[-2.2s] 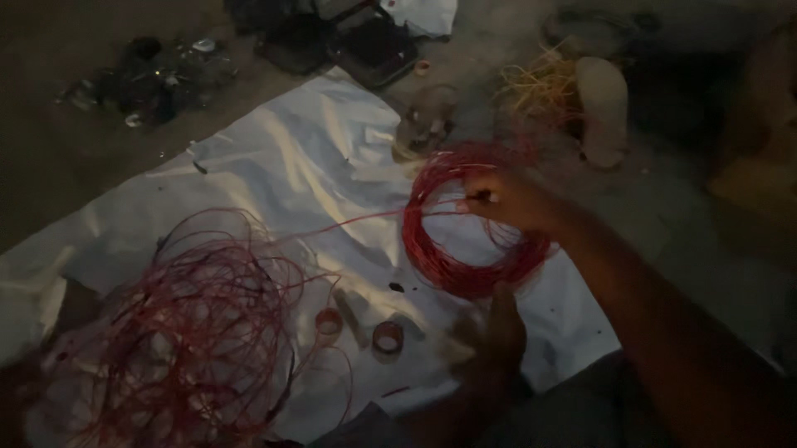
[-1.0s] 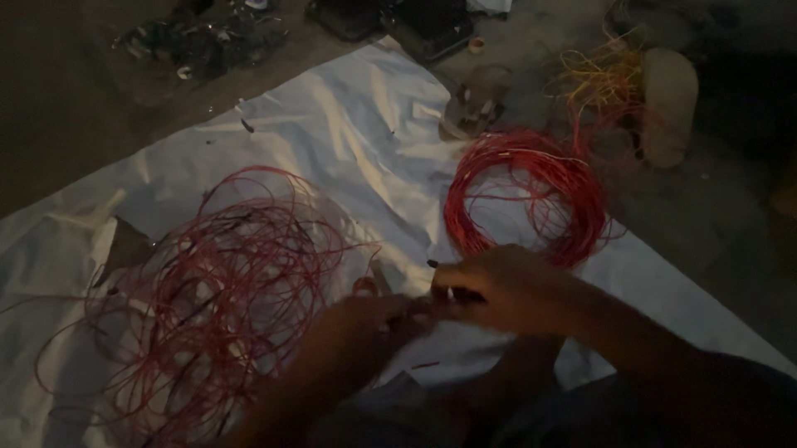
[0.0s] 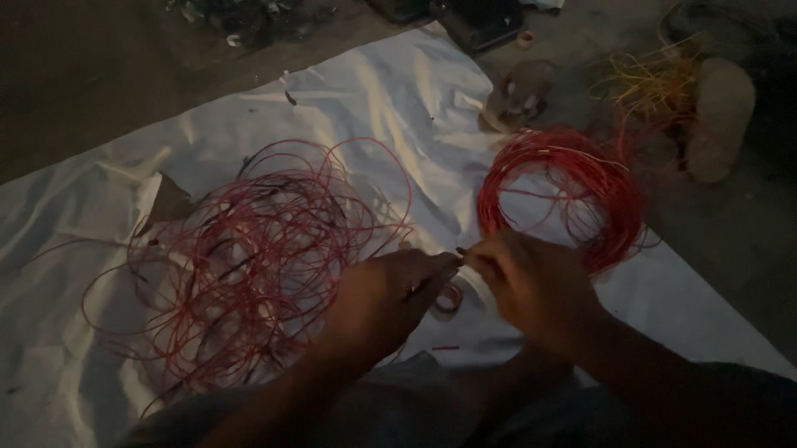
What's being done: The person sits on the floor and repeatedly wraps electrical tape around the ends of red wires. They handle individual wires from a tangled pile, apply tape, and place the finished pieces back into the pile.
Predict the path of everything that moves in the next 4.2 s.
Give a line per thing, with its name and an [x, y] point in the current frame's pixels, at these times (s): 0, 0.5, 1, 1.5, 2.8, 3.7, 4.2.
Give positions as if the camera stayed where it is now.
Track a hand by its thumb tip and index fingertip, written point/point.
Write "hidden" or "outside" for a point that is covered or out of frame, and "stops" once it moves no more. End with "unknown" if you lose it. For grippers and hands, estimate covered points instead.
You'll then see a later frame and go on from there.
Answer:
dark blue electrical tape roll: [447, 300] [447, 300] [447, 300] [447, 300] [437, 283] [426, 252] [448, 268]
red wire strand: [458, 258] [455, 261] [452, 272] [450, 273] [423, 258] [414, 245] [423, 256]
left hand: [444, 280]/[448, 267] [422, 281]/[443, 263] [422, 290]/[442, 266] [425, 285]/[431, 280] [416, 275]/[416, 268] [408, 258]/[406, 227] [418, 268]/[420, 257]
right hand: [473, 270]/[482, 256] [465, 282]/[469, 239] [472, 285]/[465, 275] [482, 281]/[469, 275] [429, 301]/[432, 273] [444, 275]/[437, 256] [467, 264]/[463, 278]

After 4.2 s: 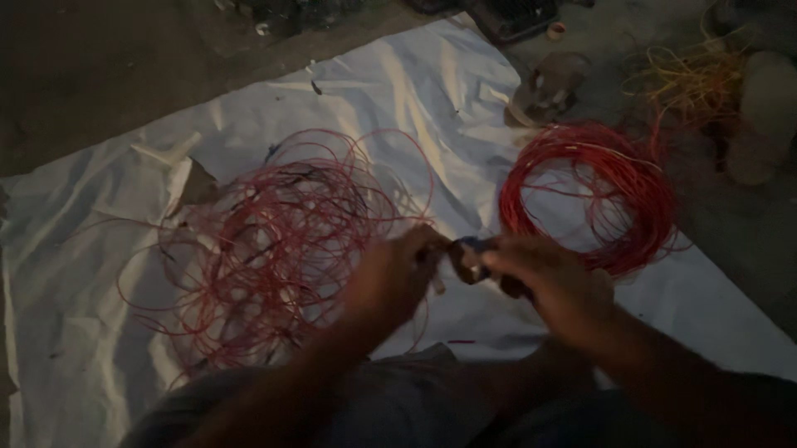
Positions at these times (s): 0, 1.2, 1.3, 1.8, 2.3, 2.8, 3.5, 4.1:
dark blue electrical tape roll: [468, 260] [474, 293] [469, 293] [480, 295] [473, 273] [467, 300] [462, 281] [471, 274]
red wire strand: [445, 246] [462, 268] [459, 267] [476, 276] [484, 282] [452, 276] [457, 259] [476, 260]
left hand: [439, 259]/[442, 248] [450, 278]/[458, 266] [447, 276]/[454, 265] [439, 277]/[457, 262] [449, 298]/[460, 283] [446, 286]/[447, 274] [445, 273]/[447, 261] [443, 270]/[451, 249]
right hand: [488, 257]/[483, 271] [493, 285]/[476, 266] [489, 293]/[475, 264] [492, 268]/[478, 253] [484, 260]/[488, 265] [480, 306]/[467, 272] [483, 291]/[477, 261] [484, 280]/[468, 249]

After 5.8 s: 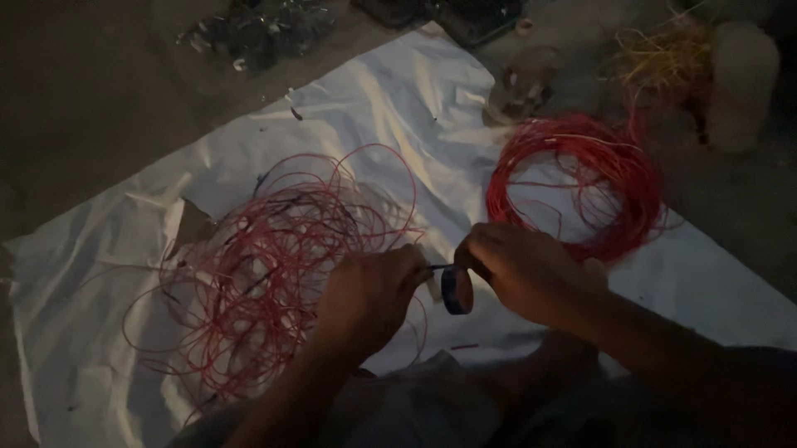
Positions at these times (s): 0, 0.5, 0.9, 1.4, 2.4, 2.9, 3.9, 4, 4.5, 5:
dark blue electrical tape roll: [457, 290] [406, 248] [442, 307] [418, 267] [443, 312] [416, 263] [426, 276] [414, 259] [436, 283] [457, 277]
red wire strand: [438, 266] [438, 268] [455, 288] [451, 285] [442, 284] [450, 283] [452, 286] [435, 286] [456, 282] [473, 277]
left hand: [422, 273]/[415, 270] [402, 243]/[396, 225] [437, 309]/[448, 280] [425, 276]/[429, 257] [420, 279]/[423, 255] [412, 256]/[408, 236] [426, 292]/[424, 265] [408, 270]/[405, 273] [431, 286]/[434, 262] [440, 303]/[440, 269]
right hand: [473, 270]/[469, 277] [452, 284]/[452, 263] [479, 296]/[472, 296] [461, 290]/[461, 290] [468, 294]/[455, 276] [456, 294]/[443, 268] [459, 296]/[449, 292] [452, 297]/[452, 293] [463, 282]/[457, 283] [469, 296]/[465, 285]

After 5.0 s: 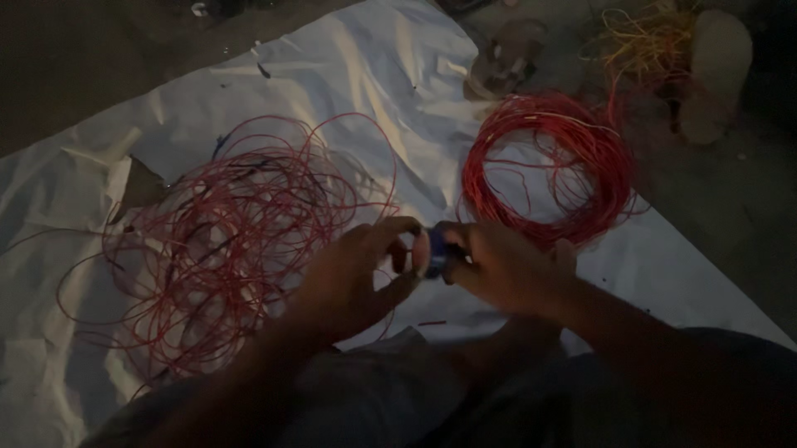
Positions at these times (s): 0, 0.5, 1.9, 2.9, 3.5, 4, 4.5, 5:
dark blue electrical tape roll: [430, 253] [408, 231] hidden hidden hidden [430, 303] stops
red wire strand: [446, 254] [432, 252] hidden [401, 244] [398, 210] [396, 179] [439, 225] [385, 195]
thin metal cutter blade: hidden hidden [394, 241] [414, 231] [391, 247] [393, 256] stops
left hand: [410, 278]/[412, 243] [414, 261]/[406, 229] [555, 235]/[489, 209] [392, 250]/[386, 244] [365, 239]/[373, 255] [73, 205]/[69, 181] [428, 265]/[424, 236] [321, 208]/[303, 153]
right hand: [441, 273]/[437, 262] [438, 267]/[433, 251] [428, 272]/[444, 246] [420, 270]/[417, 262] [414, 292]/[416, 273] [486, 199]/[481, 193] [461, 240]/[455, 229] [481, 222]/[474, 215]

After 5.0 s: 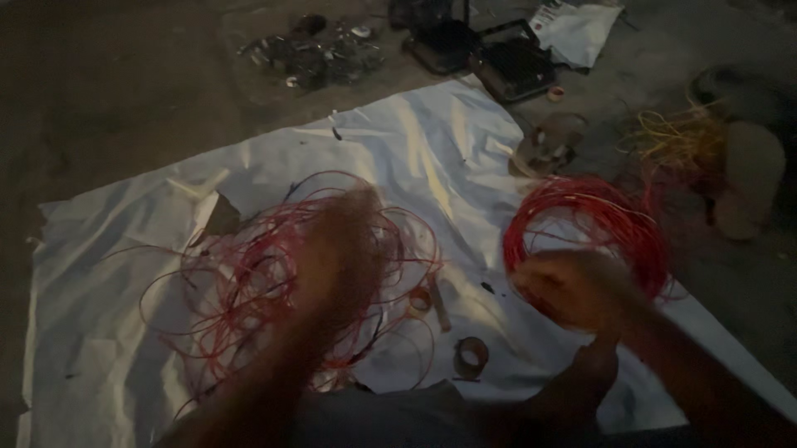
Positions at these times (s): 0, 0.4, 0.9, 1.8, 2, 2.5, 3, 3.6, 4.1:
red wire strand: [442, 249] [466, 215] [475, 308] [440, 204] [442, 186] [474, 294] [490, 286] [477, 284] [473, 295]
left hand: [388, 253]/[380, 206] [298, 206]/[301, 211] [439, 338]/[457, 326] [260, 218]/[245, 224] [268, 212]/[243, 180] [479, 316]/[481, 302] [482, 297]/[491, 312] [451, 294]/[466, 285] [450, 296]/[463, 289]
right hand: [526, 284]/[518, 277] [567, 232]/[576, 243] [505, 314]/[502, 306] [578, 243]/[564, 228] [560, 248]/[544, 226] [488, 302]/[485, 287] [501, 297]/[508, 282] [492, 316]/[493, 276] [491, 282]/[486, 317]

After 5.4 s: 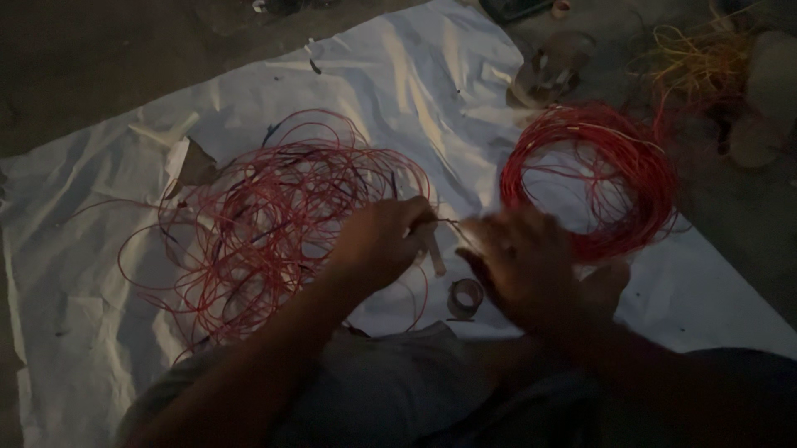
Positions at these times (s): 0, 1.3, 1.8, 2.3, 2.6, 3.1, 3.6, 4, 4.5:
dark blue electrical tape roll: [464, 297] [452, 229] [493, 220] [472, 242] [487, 241] [477, 238] [459, 268] [470, 241] [486, 224]
red wire strand: [450, 223] [435, 212] [466, 231] [457, 221] [460, 240] [483, 243] [453, 234] [456, 224] [466, 240]
left hand: [429, 230]/[427, 225] [429, 217]/[427, 208] [452, 248]/[447, 235] [450, 233]/[449, 221] [449, 257]/[441, 255] [450, 262]/[466, 239] [446, 252]/[440, 250] [445, 234]/[440, 230] [451, 260]/[458, 245]
right hand: [467, 262]/[465, 232] [467, 236]/[452, 237] [543, 213]/[515, 231] [483, 252]/[471, 238] [484, 237]/[473, 227] [496, 239]/[473, 218] [477, 258]/[465, 240] [478, 230]/[469, 215] [482, 228]/[472, 239]

